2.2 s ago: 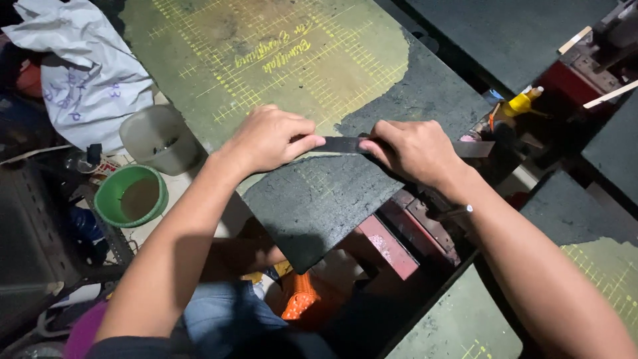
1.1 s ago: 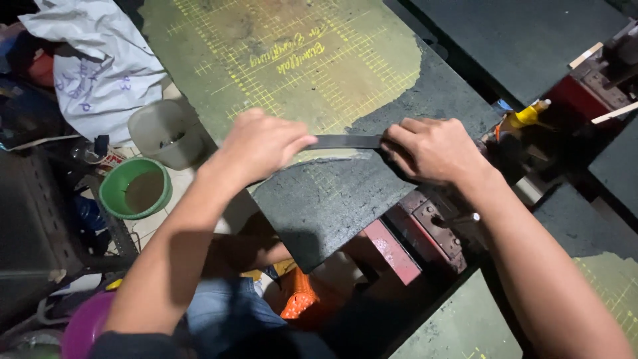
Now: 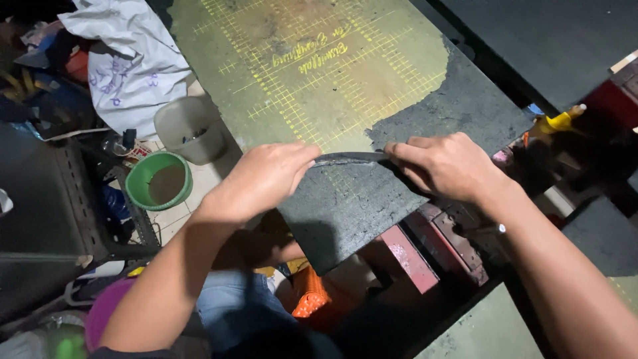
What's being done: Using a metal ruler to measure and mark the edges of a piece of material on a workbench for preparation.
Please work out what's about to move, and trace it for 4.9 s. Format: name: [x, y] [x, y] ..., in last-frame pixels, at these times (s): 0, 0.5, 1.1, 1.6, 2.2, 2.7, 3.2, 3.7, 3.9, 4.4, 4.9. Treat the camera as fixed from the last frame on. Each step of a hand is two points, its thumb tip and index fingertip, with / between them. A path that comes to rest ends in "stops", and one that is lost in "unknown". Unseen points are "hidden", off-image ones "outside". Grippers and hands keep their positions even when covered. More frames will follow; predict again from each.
metal ruler: [363, 157] [360, 158] [368, 142] [366, 139] [348, 145] [345, 145] [339, 149] [338, 152] [337, 153] [338, 150] [329, 153]
left hand: [309, 163]/[323, 157] [306, 161]/[324, 158] [323, 150]/[301, 154] [343, 139]/[320, 146] [315, 143]/[311, 138] [328, 142]/[300, 151] [314, 152]/[290, 159] [314, 154]/[286, 163] [312, 151]/[288, 163] [315, 150]/[289, 160] [306, 160]/[282, 172]
right hand: [402, 165]/[394, 160] [405, 165]/[396, 162] [440, 132]/[425, 126] [428, 140]/[453, 144] [393, 155]/[390, 141] [384, 154]/[375, 141] [367, 153]/[362, 144] [364, 154]/[371, 151] [365, 154]/[373, 152] [369, 149]/[369, 143] [358, 150]/[356, 143]

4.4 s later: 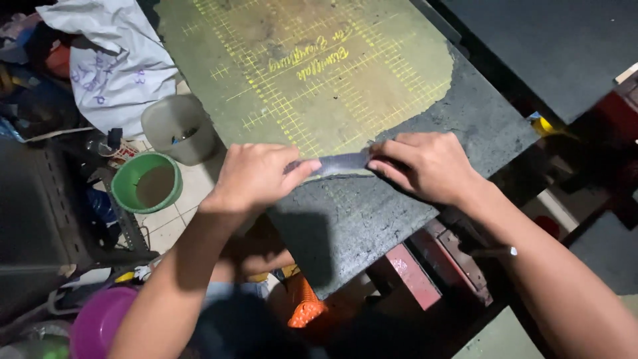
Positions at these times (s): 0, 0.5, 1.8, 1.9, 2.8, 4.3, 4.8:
metal ruler: [340, 164] [330, 167] [352, 162] [353, 164] [334, 169] [274, 188] [273, 186]
left hand: [315, 164]/[287, 174] [307, 175]/[280, 186] [334, 161]/[304, 168] [335, 162]/[308, 170] [329, 167]/[299, 179] [252, 201]/[250, 203] [267, 240]/[257, 178]
right hand: [373, 163]/[373, 156] [362, 165]/[359, 156] [389, 170]/[404, 167] [390, 173]/[403, 169] [391, 172]/[408, 166] [303, 176]/[312, 163] [294, 176]/[294, 166]

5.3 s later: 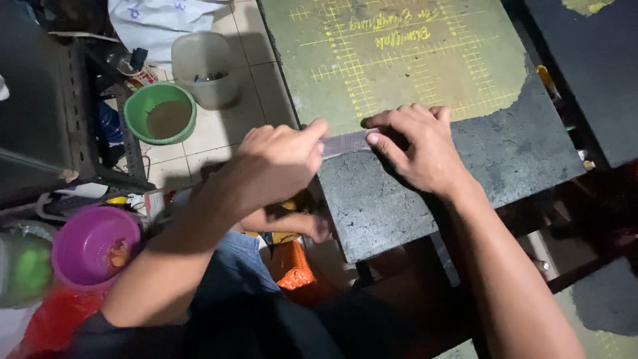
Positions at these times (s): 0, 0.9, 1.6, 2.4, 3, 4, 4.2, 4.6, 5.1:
metal ruler: [336, 146] [358, 138] [350, 145] [365, 137] [357, 138] [368, 140] [372, 143] [363, 140] [352, 143]
left hand: [315, 151]/[325, 136] [360, 134]/[364, 123] [334, 190]/[357, 130] [343, 140]/[341, 140] [332, 155]/[350, 129] [348, 147]/[356, 134] [350, 150]/[357, 140] [333, 147]/[353, 128] [328, 142]/[350, 121]
right hand: [365, 138]/[370, 127] [386, 144]/[386, 131] [378, 143]/[379, 137] [386, 149]/[393, 144] [367, 139]/[371, 134] [383, 144]/[385, 134] [384, 144]/[390, 138] [376, 140]/[377, 136] [363, 140]/[363, 135]

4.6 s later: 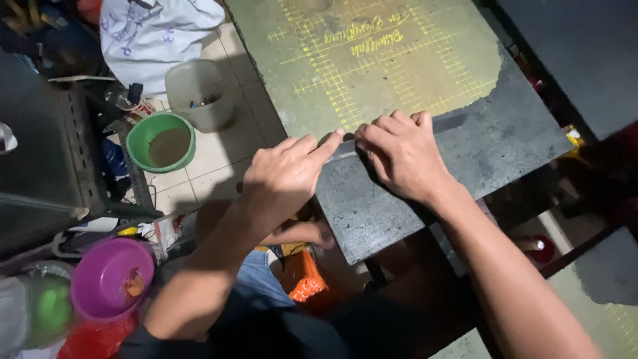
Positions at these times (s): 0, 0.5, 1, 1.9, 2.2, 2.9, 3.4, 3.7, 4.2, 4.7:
metal ruler: [350, 147] [340, 150] [337, 155] [412, 127] [413, 142] [415, 152] [421, 156] [418, 161] [429, 149] [424, 153]
left hand: [321, 156]/[338, 136] [316, 153]/[336, 130] [312, 159]/[335, 137] [376, 130]/[365, 128] [381, 141]/[374, 140] [391, 149]/[385, 149] [392, 151]/[390, 152] [388, 159]/[395, 157] [399, 142]/[392, 141] [393, 148]/[390, 148]
right hand: [363, 145]/[363, 141] [349, 147]/[350, 142] [345, 152]/[352, 151] [423, 126]/[424, 124] [436, 143]/[429, 142] [437, 154]/[430, 151] [431, 154]/[431, 160] [432, 158]/[433, 165] [441, 151]/[442, 152] [437, 159]/[433, 149]

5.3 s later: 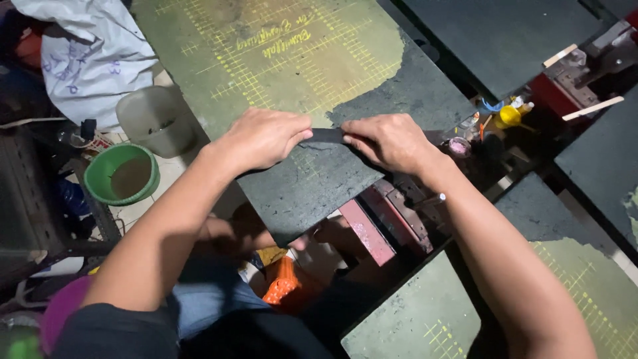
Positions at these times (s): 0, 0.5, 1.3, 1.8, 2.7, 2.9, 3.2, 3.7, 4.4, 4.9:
metal ruler: [335, 135] [345, 132] [329, 123] [349, 125] [348, 131] [347, 133] [345, 135] [342, 138] [316, 123] [298, 126]
left hand: [304, 135]/[309, 135] [308, 133]/[301, 134] [293, 129]/[290, 126] [317, 130]/[313, 130] [310, 134]/[317, 131] [308, 130]/[309, 133] [307, 133]/[305, 133] [308, 132]/[306, 138] [260, 120]/[258, 125] [270, 133]/[270, 124]
right hand: [346, 138]/[340, 131] [356, 124]/[365, 122] [346, 127]/[349, 113] [349, 126]/[350, 116] [343, 130]/[342, 119] [345, 134]/[336, 126] [337, 136]/[334, 131] [340, 139]/[341, 137] [362, 121]/[364, 117] [330, 130]/[326, 125]

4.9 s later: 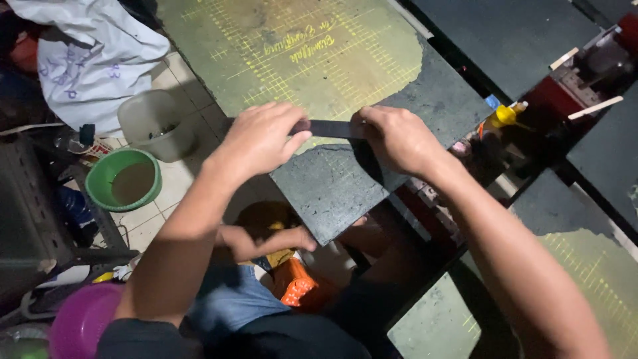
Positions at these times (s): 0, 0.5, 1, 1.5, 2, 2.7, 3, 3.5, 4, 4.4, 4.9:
metal ruler: [332, 129] [315, 133] [303, 137] [304, 143] [301, 143] [308, 134] [304, 139] [298, 145] [279, 144] [267, 154] [269, 157]
left hand: [307, 136]/[305, 127] [319, 132]/[308, 130] [306, 132]/[314, 127] [306, 137]/[313, 136] [301, 141]/[307, 134] [314, 129]/[308, 132] [312, 136]/[314, 130] [298, 142]/[311, 135] [293, 133]/[292, 132] [275, 152]/[283, 137] [274, 155]/[287, 140]
right hand: [363, 132]/[359, 127] [351, 136]/[348, 129] [337, 136]/[332, 128] [334, 136]/[332, 130] [334, 135]/[335, 133] [347, 128]/[349, 123] [340, 133]/[341, 129] [336, 141]/[335, 140] [331, 134]/[329, 129] [301, 138]/[304, 133] [298, 140]/[305, 138]

